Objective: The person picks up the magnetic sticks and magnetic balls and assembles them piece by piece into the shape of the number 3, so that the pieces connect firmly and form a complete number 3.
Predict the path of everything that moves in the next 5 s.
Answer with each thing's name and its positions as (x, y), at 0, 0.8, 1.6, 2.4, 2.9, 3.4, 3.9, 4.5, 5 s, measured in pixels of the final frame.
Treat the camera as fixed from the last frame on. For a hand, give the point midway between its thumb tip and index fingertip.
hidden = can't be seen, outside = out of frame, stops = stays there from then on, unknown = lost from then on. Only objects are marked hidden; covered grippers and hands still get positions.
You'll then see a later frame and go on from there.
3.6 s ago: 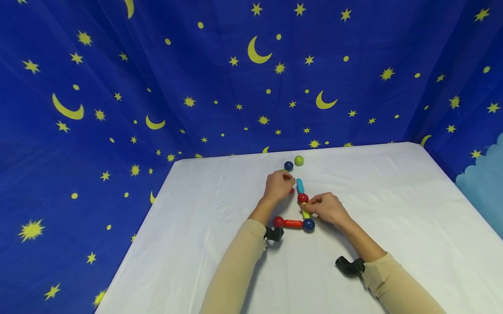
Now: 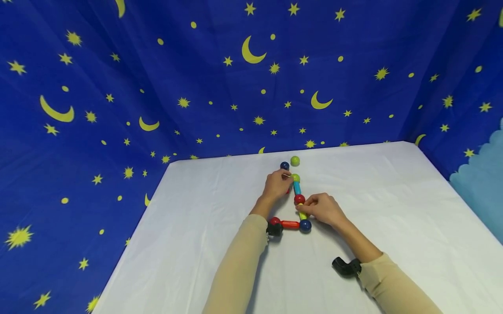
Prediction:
red magnetic stick: hidden (282, 189) (279, 182) (282, 179) stops
left hand: (289, 176) (281, 189) (280, 184) (280, 180) (279, 180) (279, 179) (279, 179) (279, 180) (280, 172)
right hand: (299, 209) (299, 209) (299, 209) (299, 209) (299, 210) (302, 201) (296, 179) (293, 177) (293, 176)

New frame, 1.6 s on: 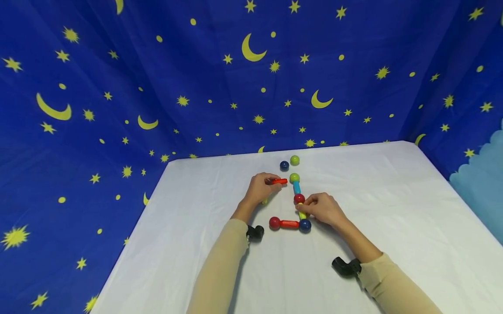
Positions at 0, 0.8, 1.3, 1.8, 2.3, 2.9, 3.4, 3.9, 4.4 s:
left hand: (279, 183) (280, 180) (279, 180) (279, 179) (279, 179) (279, 179) (280, 172) (277, 168) (284, 163)
right hand: (299, 209) (299, 209) (299, 209) (302, 200) (296, 179) stops

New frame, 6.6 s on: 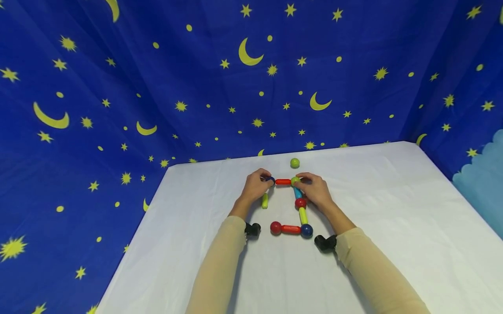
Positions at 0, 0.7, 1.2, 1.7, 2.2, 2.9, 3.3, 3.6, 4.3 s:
left hand: (270, 179) (273, 181) (273, 181) (273, 181) (275, 182) (277, 180) (266, 184) (260, 191) (267, 207)

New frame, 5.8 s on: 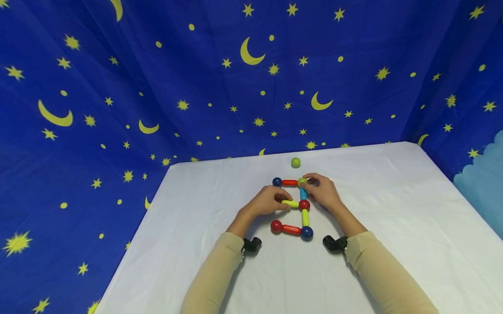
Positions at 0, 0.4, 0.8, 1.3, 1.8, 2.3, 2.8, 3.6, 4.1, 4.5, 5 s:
green magnetic ball: (296, 162) (296, 162) (296, 162) (296, 162) (296, 162) (296, 162) (296, 162) (294, 165) (287, 170) (281, 170) (274, 169)
left hand: (289, 205) (290, 206) (290, 206) (289, 206) (290, 205) (295, 185) (295, 170) (293, 165) (287, 171) (283, 172) (275, 169)
right hand: (300, 181) (300, 181) (303, 180) (303, 192) (301, 205) stops

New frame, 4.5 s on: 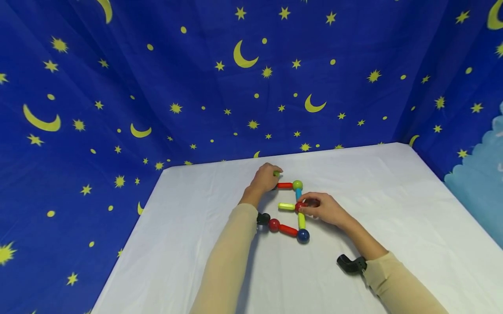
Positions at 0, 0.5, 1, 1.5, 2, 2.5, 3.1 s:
green magnetic ball: (276, 173) (269, 172) (264, 173) (268, 182) (271, 195) (271, 203) (273, 206)
left hand: (278, 175) (270, 171) (265, 172) (271, 181) (272, 195) (271, 203) (273, 205)

